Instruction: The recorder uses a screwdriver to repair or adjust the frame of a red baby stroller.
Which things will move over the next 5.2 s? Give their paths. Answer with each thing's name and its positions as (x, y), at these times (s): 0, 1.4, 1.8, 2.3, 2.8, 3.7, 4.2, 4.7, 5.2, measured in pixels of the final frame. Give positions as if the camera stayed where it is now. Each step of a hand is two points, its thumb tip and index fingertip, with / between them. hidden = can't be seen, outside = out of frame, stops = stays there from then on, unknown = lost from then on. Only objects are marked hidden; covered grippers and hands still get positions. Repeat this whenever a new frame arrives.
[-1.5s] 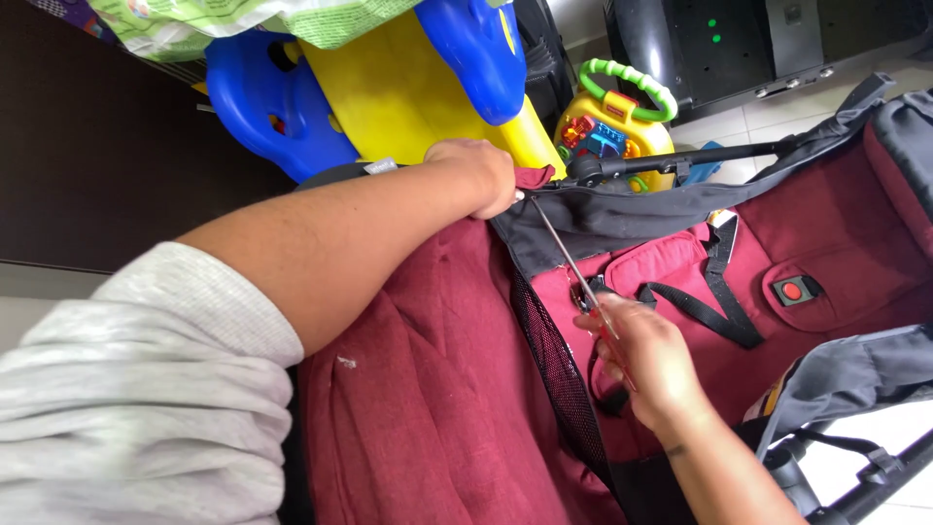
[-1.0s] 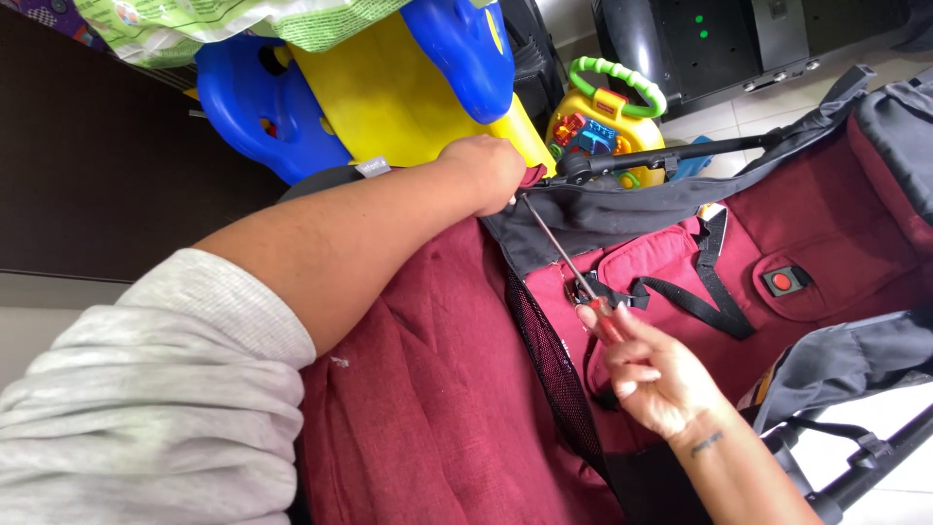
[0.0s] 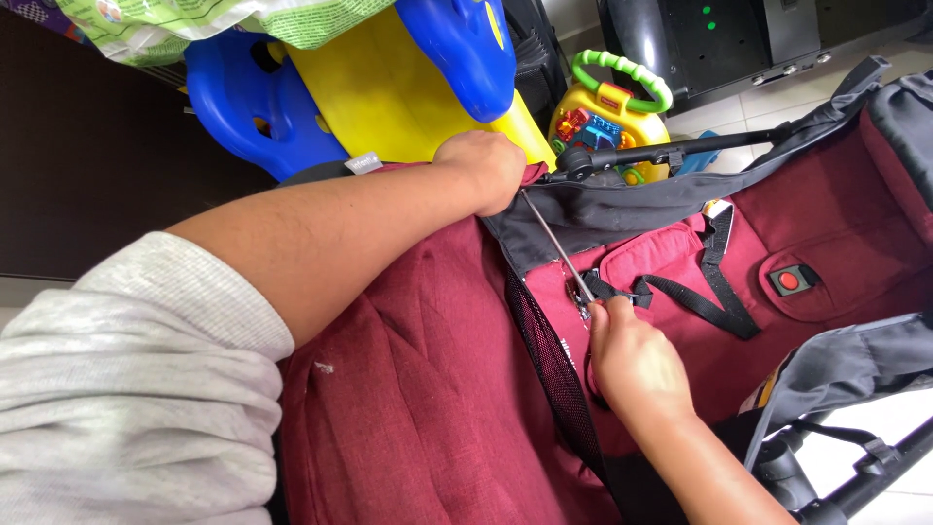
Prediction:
red-handled screwdriver: (586, 292) (598, 278) (587, 278) (595, 275) (597, 274) (604, 274) (601, 279) (612, 269) (602, 273)
left hand: (491, 184)/(497, 182) (489, 183)/(497, 179) (492, 189)/(488, 172) (510, 187)/(505, 175) (523, 189)/(500, 171) (486, 202)/(476, 182) (494, 192)/(486, 184) (501, 196)/(486, 185) (517, 184)/(538, 171)
right hand: (591, 310)/(611, 322) (602, 296)/(613, 294) (611, 296)/(597, 290) (639, 286)/(599, 301) (624, 285)/(611, 302) (630, 279)/(605, 301) (613, 285)/(604, 297) (614, 293)/(624, 264) (633, 284)/(601, 288)

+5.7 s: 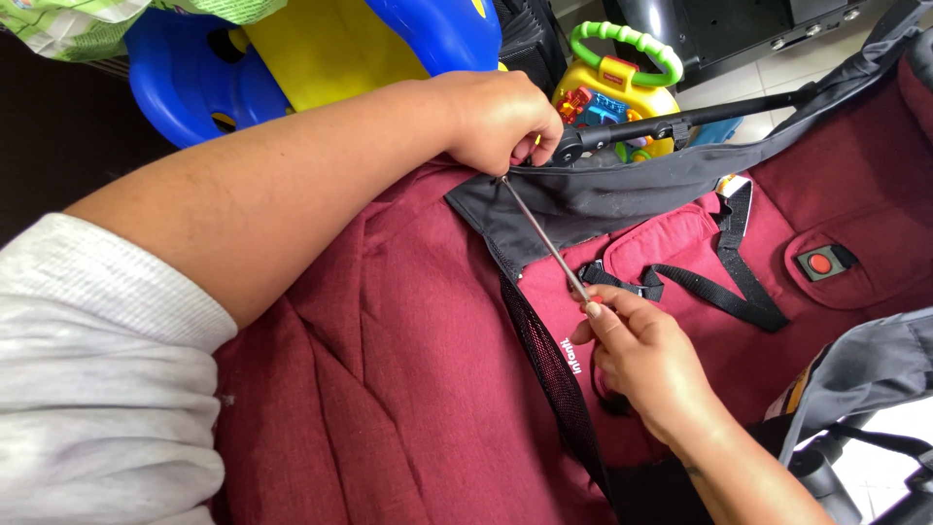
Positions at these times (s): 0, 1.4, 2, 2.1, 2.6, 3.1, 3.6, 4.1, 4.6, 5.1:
red-handled screwdriver: (580, 290) (546, 281) (553, 252) (552, 252) (544, 255) (528, 262) (573, 288) (524, 212) (508, 212) (515, 206)
left hand: (495, 164)/(528, 160) (459, 174)/(463, 162) (471, 176)/(473, 148) (470, 175)/(471, 149) (469, 173)/(470, 148) (465, 170)/(478, 129) (365, 187)/(310, 88) (581, 263)/(574, 258) (518, 214)/(512, 220) (518, 211)/(528, 220)
right hand: (593, 308)/(573, 303) (576, 294)/(551, 320) (552, 273)/(577, 276) (549, 276)/(576, 274) (566, 280)/(557, 273) (523, 303)/(534, 274) (597, 318)/(570, 301) (563, 307)/(550, 299) (529, 301)/(528, 275) (519, 193)/(510, 204)

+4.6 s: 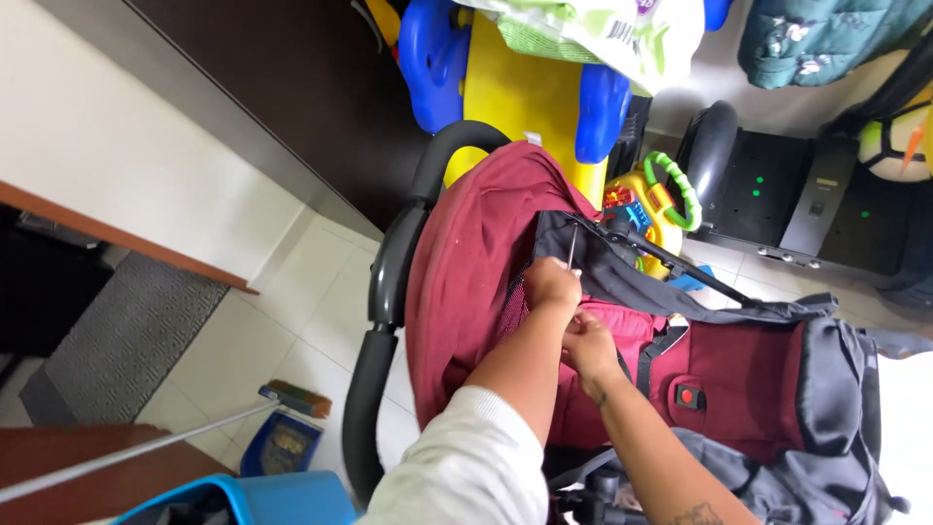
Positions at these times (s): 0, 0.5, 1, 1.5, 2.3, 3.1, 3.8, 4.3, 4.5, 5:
red-handled screwdriver: (570, 267) (574, 265) (633, 409) (698, 437) (671, 414) (602, 345) (581, 322) stops
left hand: (575, 271)/(566, 272) (576, 270)/(576, 279) (590, 238)/(581, 238) (575, 228)/(567, 230) (576, 233)/(565, 233) (568, 240)/(598, 216) (567, 232)/(578, 229) stops
right hand: (552, 329)/(557, 313) (582, 259)/(567, 260) (634, 344)/(619, 347) (712, 395)/(690, 396) (671, 389)/(650, 394) (629, 364)/(603, 353) (581, 346)/(575, 333) stops

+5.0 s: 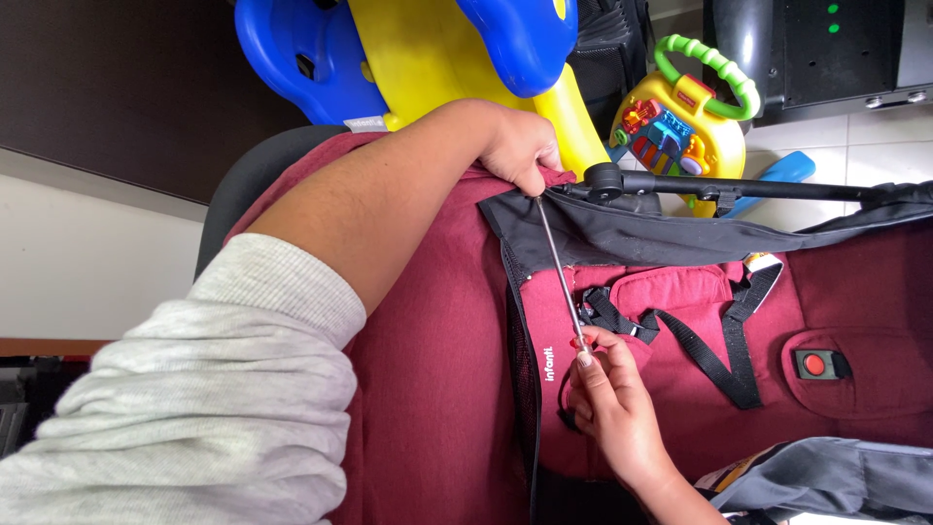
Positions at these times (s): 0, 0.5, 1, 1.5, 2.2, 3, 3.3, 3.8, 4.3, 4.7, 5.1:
red-handled screwdriver: (574, 319) (568, 320) (554, 316) (552, 316) (566, 318) (562, 315) (567, 317) (566, 317) (567, 315) (552, 318) (598, 291)
right hand: (584, 362)/(576, 338) (589, 337)/(566, 353) (554, 340)/(553, 356) (568, 350)/(537, 345) (551, 353)/(545, 334) (571, 321)/(551, 318) (568, 317)/(561, 319) (566, 293)/(546, 287) (567, 296)/(561, 289) (546, 300)/(545, 290) (563, 256)/(557, 252)

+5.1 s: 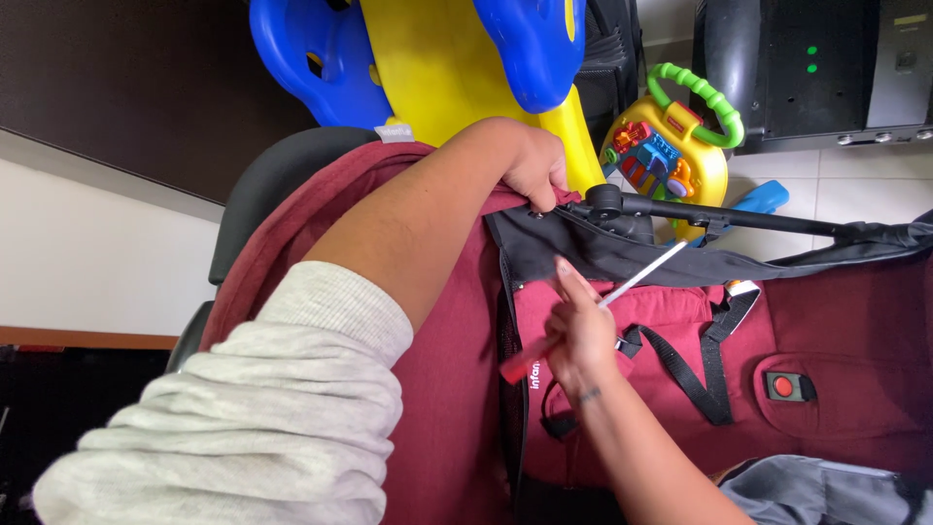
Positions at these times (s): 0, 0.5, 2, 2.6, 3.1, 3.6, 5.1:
red-handled screwdriver: (596, 308) (555, 262) (666, 304) hidden hidden hidden (531, 346)
small screw with black fastener: (536, 214) (536, 217) (605, 281) hidden hidden outside (563, 218)
left hand: (535, 212)/(556, 204) (540, 211)/(556, 202) (579, 294)/(593, 260) unknown
right hand: (566, 272)/(558, 268) (544, 216)/(534, 223) (609, 292)/(624, 287) unknown

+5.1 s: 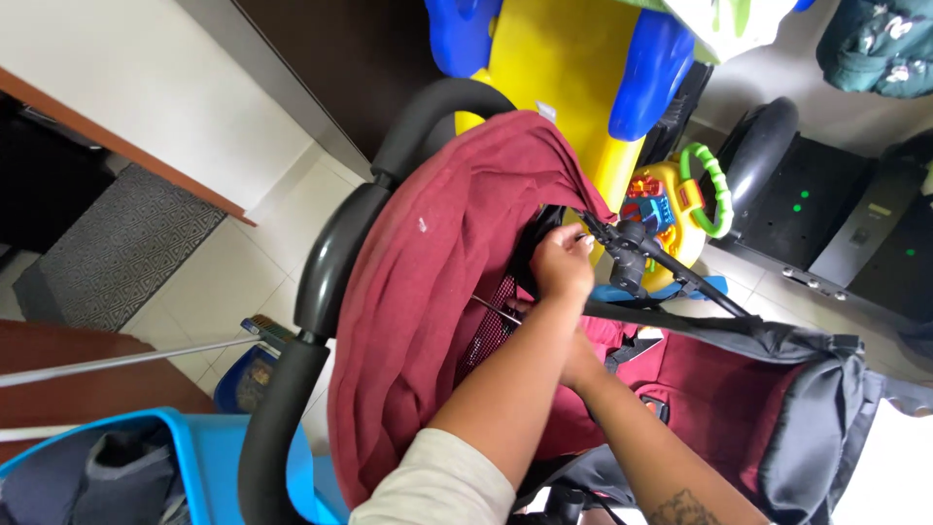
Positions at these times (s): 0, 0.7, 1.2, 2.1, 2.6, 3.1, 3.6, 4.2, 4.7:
red-handled screwdriver: (510, 318) (639, 405) (629, 387) (631, 393) (597, 337) (587, 327) (576, 319) (562, 314) (563, 312)
left hand: (590, 238)/(579, 227) (574, 223)/(573, 210) (575, 230)/(575, 217) (579, 226)/(572, 217) (576, 225)/(576, 208) (572, 224)/(574, 223) stops
right hand: (523, 347)/(521, 311) (612, 420)/(612, 400) (603, 400)/(598, 380) (617, 410)/(603, 386) (591, 323)/(572, 313) (581, 326)/(570, 303) (576, 317)/(568, 293) (559, 321)/(555, 295) (560, 317)/(556, 300)

